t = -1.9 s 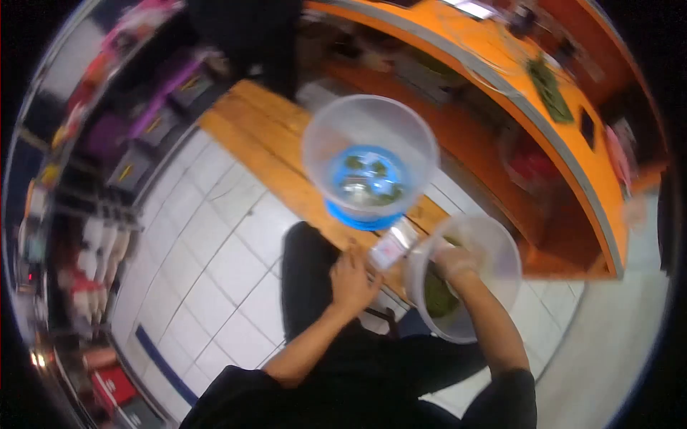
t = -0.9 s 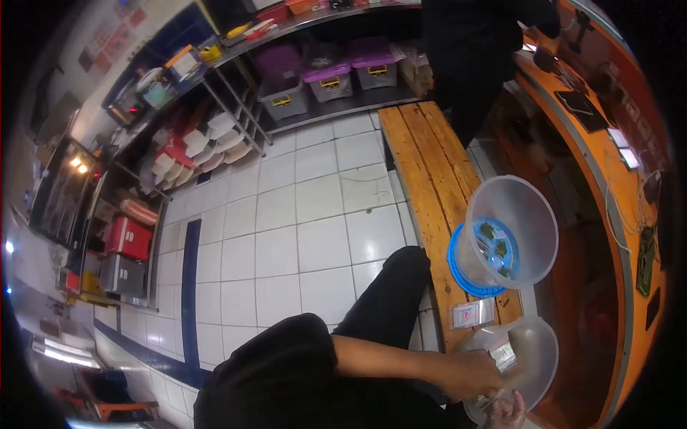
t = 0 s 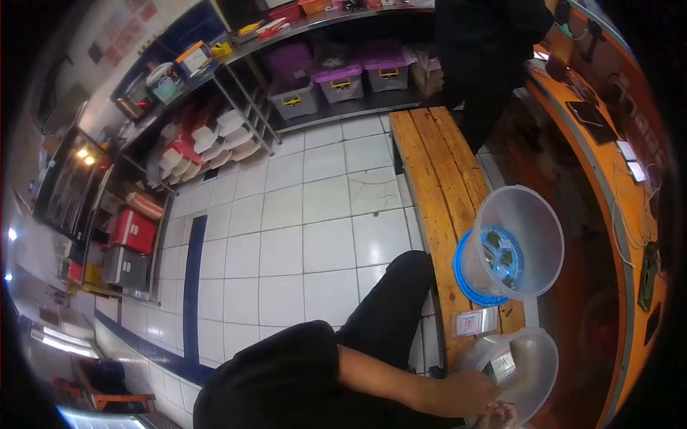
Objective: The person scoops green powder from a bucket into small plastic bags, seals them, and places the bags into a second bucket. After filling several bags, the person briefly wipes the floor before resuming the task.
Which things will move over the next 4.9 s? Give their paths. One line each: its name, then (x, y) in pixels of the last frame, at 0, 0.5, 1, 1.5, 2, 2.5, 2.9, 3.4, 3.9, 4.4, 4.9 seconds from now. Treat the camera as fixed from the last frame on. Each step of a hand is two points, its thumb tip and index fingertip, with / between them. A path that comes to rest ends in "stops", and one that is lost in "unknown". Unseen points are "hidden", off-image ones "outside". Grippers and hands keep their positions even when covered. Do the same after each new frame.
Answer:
small clear plastic bag: hidden hidden hidden (468, 421) (476, 380) (464, 369) (470, 359) (501, 380) (512, 386) (523, 379) (493, 360)
black spoon: hidden hidden hidden hidden hidden (509, 358) (513, 374) (527, 401) (529, 401) (539, 398) (508, 382)
left hand: (482, 404)/(483, 396) (487, 403)/(483, 397) (492, 396)/(484, 392) (461, 428)/(487, 411) (465, 398)/(495, 366) (456, 387)/(486, 361) (463, 379)/(488, 348) (492, 394)/(523, 364) (502, 399)/(533, 370) (527, 375)/(536, 372) (500, 344)/(511, 354)
right hand: (485, 407)/(503, 402) (478, 406)/(498, 397) (468, 411)/(478, 413) (475, 424)/(469, 410) (509, 374)/(514, 374) (520, 353)/(518, 350) (528, 370)/(523, 372) (552, 407)/(545, 405) (555, 408)/(548, 406) (562, 415)/(559, 409) (526, 383)/(521, 381)

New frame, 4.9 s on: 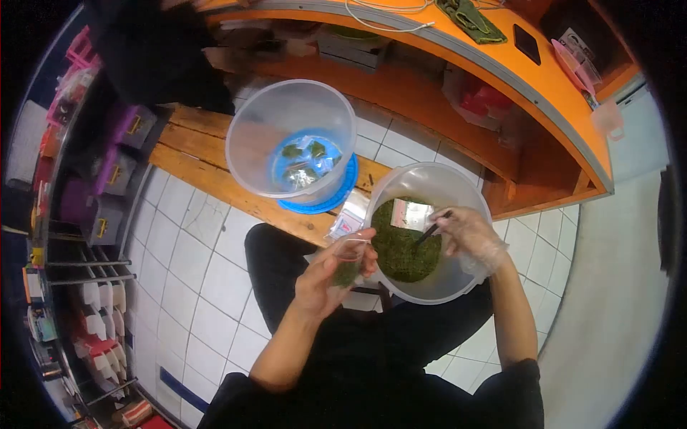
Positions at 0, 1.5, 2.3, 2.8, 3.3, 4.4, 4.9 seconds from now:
black spoon: (429, 232) (417, 215) stops
left hand: (321, 256)/(371, 233) (321, 275)/(313, 273) (347, 308)/(349, 300) (302, 294)/(302, 282) (246, 260)/(237, 256) (261, 283)/(259, 284) (267, 285)/(265, 286)
right hand: (438, 223)/(433, 224) (426, 255)/(435, 238) (381, 288)/(399, 254) (270, 351)/(277, 345) (322, 289)/(324, 289) (359, 268)/(365, 267) (373, 275)/(374, 266)

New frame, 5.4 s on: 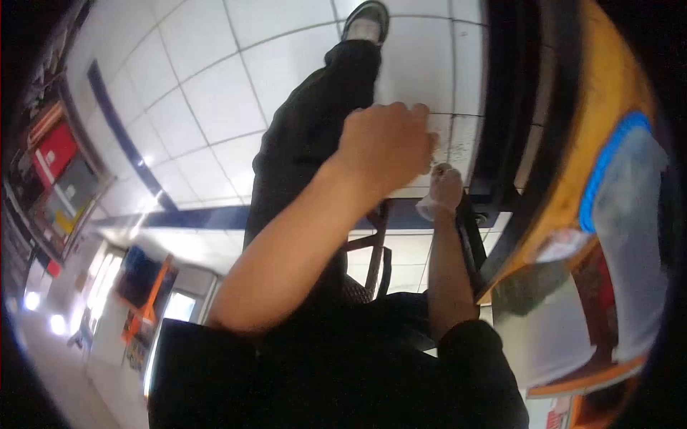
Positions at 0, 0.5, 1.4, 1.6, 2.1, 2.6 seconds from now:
small clear plastic bag: hidden hidden (425, 192) (425, 250) (403, 352) (379, 377)
left hand: (432, 137)/(414, 120) (423, 173)/(410, 155) (421, 143)/(408, 122) (424, 188)/(416, 168) (398, 353)/(403, 338) (379, 376)/(391, 369)
right hand: (437, 172)/(438, 172) (429, 179)/(434, 172) (430, 204)/(431, 204) (430, 265)/(434, 265) (418, 363)/(423, 356) (388, 384)/(392, 380)

